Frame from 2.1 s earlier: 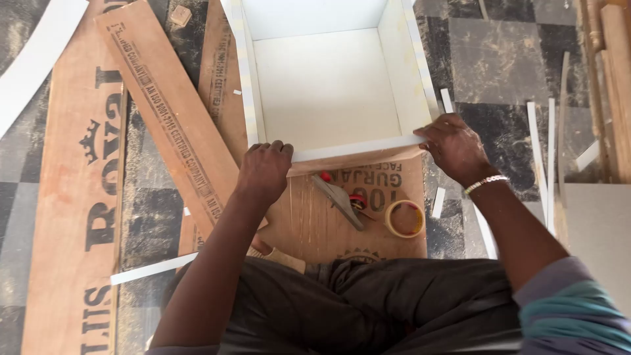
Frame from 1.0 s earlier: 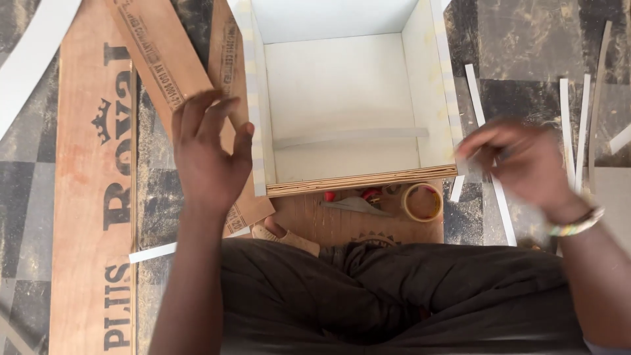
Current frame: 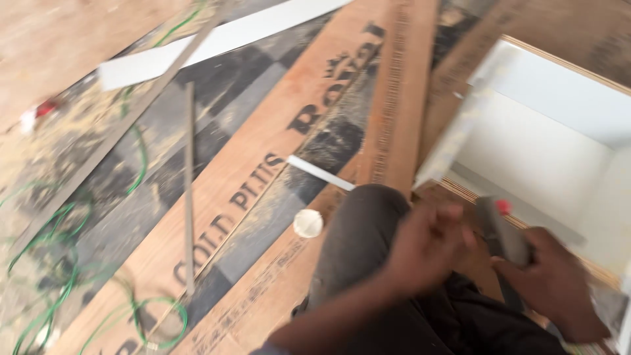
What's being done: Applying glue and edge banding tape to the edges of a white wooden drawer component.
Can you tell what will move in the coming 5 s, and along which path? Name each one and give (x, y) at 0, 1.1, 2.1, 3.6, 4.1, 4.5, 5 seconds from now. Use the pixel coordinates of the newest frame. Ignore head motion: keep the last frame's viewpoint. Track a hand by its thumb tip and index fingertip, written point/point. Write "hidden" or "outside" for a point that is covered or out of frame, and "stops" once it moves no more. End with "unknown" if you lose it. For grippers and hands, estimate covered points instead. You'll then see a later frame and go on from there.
hand plane with red handles: (508, 247) (242, 152) (252, 186) stops
plastic cup of white glue: (308, 224) (308, 224) (431, 199) (552, 210) (556, 179) (493, 94) (488, 94)
flat glue spreader strip: hidden hidden (461, 199) (592, 242) (596, 229) (488, 218) (486, 216)
left hand: (462, 232)/(455, 223) (252, 170)/(232, 159) (454, 214)/(438, 163) (537, 212)/(545, 174) (543, 208)/(545, 154) (513, 129)/(487, 94) (510, 126)/(485, 88)
right hand: (492, 265)/(518, 245) (479, 242)/(479, 225) (473, 224)/(473, 198) (613, 264)/(616, 249) (607, 255)/(601, 240) (503, 238)/(502, 223) (494, 235)/(493, 219)

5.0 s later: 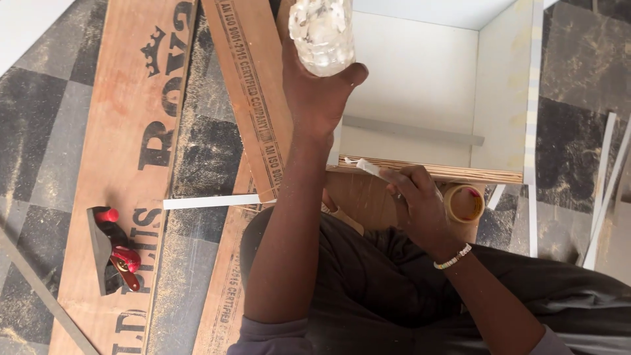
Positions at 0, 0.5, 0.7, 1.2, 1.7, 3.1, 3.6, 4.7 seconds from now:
white wooden drawer: (434, 84) (434, 84) (434, 84) (461, 76) (461, 56) stops
plastic cup of white glue: (322, 35) (354, 72) (349, 84) (378, 105) (425, 146) (433, 143) (430, 146) (404, 127)
flat glue spreader strip: (375, 171) (468, 170) (495, 182) (539, 134) (493, 162) (472, 169) (475, 166) (504, 148)
left hand: (362, 70)/(319, 23) (365, 114)/(349, 69) (364, 125)/(363, 87) (401, 141)/(388, 95) (444, 162)/(435, 117) (439, 158)/(434, 117) (441, 160)/(430, 119) (427, 153)/(420, 108)
right hand: (388, 187)/(382, 172) (468, 198)/(469, 181) (485, 196)/(484, 199) (535, 151)/(530, 154) (547, 173)/(531, 164) (493, 192)/(494, 172) (497, 193)/(480, 190) (504, 181)/(514, 154)

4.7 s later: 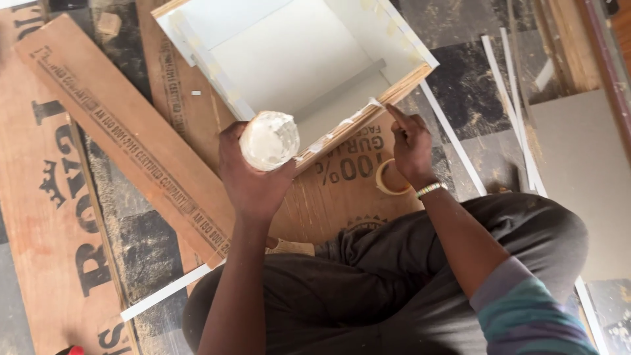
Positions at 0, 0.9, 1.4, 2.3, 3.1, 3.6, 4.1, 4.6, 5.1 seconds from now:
plastic cup of white glue: (269, 141) (268, 140) (268, 140) (262, 138) (255, 133) (236, 132) stops
flat glue spreader strip: (381, 105) (426, 78) (422, 81) (398, 95) (387, 109) (411, 97) (383, 123) (385, 105) (428, 87)
left hand: (288, 157)/(250, 127) (287, 153)/(250, 124) (288, 154)/(250, 127) (283, 150)/(245, 122) (279, 144)/(233, 117) (267, 140)/(217, 119) (264, 139)/(211, 114) (265, 137)/(215, 114) (265, 137)/(217, 116)
right hand: (399, 130)/(390, 105) (433, 97)/(431, 76) (430, 101)/(426, 82) (408, 117)/(405, 95) (398, 131)/(392, 105) (423, 113)/(413, 91) (395, 148)/(390, 121) (409, 119)/(393, 105) (430, 108)/(423, 79)

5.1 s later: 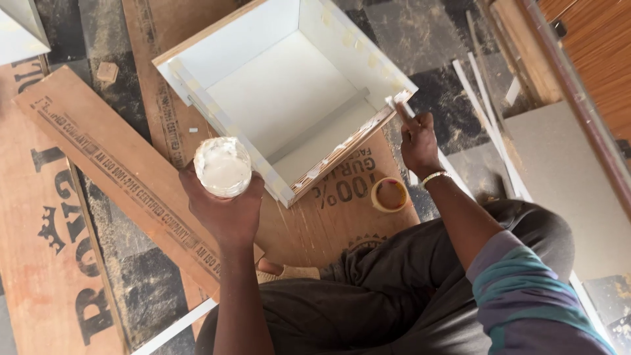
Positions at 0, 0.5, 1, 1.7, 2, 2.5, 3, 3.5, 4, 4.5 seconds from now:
plastic cup of white glue: (223, 168) (223, 166) (221, 164) (230, 92) (253, 89) (209, 114) (217, 122) (228, 117) (230, 117) (234, 116)
flat glue spreader strip: (402, 109) (406, 111) (405, 111) (470, 29) (408, 89) (408, 84) (408, 92) (368, 125) (381, 117) (364, 121)
left hand: (254, 173)/(205, 156) (253, 172)/(207, 154) (253, 173)/(207, 154) (282, 107)/(222, 75) (296, 96)/(245, 67) (258, 113)/(198, 105) (263, 121)/(204, 110) (271, 115)/(218, 108) (271, 117)/(222, 108) (275, 119)/(220, 109)
right hand: (406, 128)/(396, 103) (416, 127)/(407, 104) (426, 127)/(414, 103) (493, 51)/(481, 39) (418, 86)/(410, 72) (425, 105)/(412, 85) (414, 110)/(407, 94) (387, 142)/(375, 123) (390, 142)/(383, 116) (378, 140)/(366, 120)

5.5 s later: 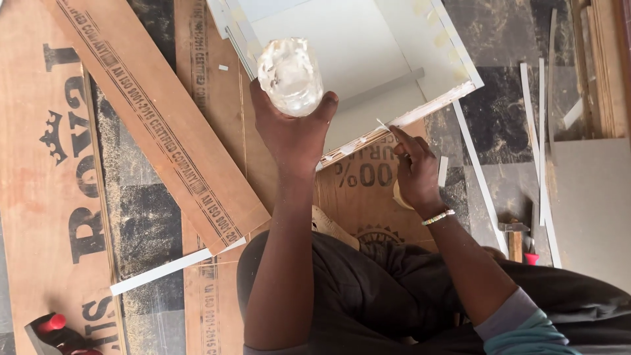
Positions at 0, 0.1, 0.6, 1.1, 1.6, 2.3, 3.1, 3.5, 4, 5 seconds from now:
flat glue spreader strip: (385, 126) (390, 121) (408, 127) (387, 127) (387, 132) (465, 105) (389, 128) (382, 131) (392, 130) (346, 162)
left hand: (331, 94)/(282, 68) (334, 95)/(283, 69) (336, 96)/(287, 67) (339, 98)/(286, 66) (337, 97)/(283, 66) (343, 99)/(287, 60) (338, 96)/(287, 63) (336, 94)/(284, 62) stops
right hand: (406, 154)/(394, 126) (402, 146)/(397, 121) (426, 157)/(413, 133) (391, 156)/(394, 131) (406, 160)/(395, 132) (467, 127)/(467, 98) (411, 161)/(401, 127) (384, 163)/(389, 132) (400, 160)/(391, 155) (357, 193)/(349, 165)

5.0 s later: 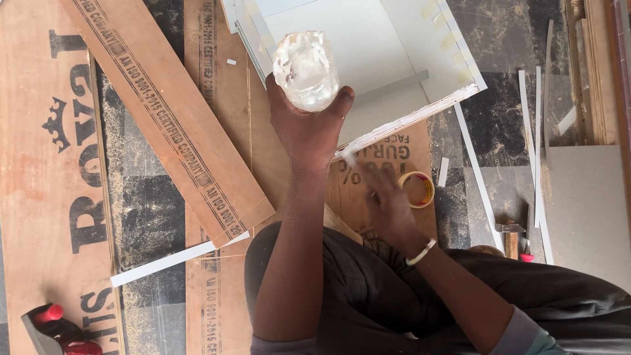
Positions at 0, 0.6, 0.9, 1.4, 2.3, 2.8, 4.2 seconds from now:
plastic cup of white glue: (306, 71) (298, 70) (335, 76) (328, 80) (321, 69) stops
flat glue spreader strip: (352, 161) (361, 149) (411, 94) (395, 126) (357, 159) (350, 163) (345, 154)
left hand: (348, 91)/(299, 64) (340, 88)/(289, 61) (352, 99)/(318, 57) (345, 103)/(314, 70) (345, 97)/(305, 60) stops
right hand: (363, 191)/(355, 164) (376, 169)/(362, 154) (432, 133)/(421, 94) (442, 149)/(414, 130) (378, 185)/(366, 159) (363, 189)/(349, 158) (361, 182)/(348, 154)

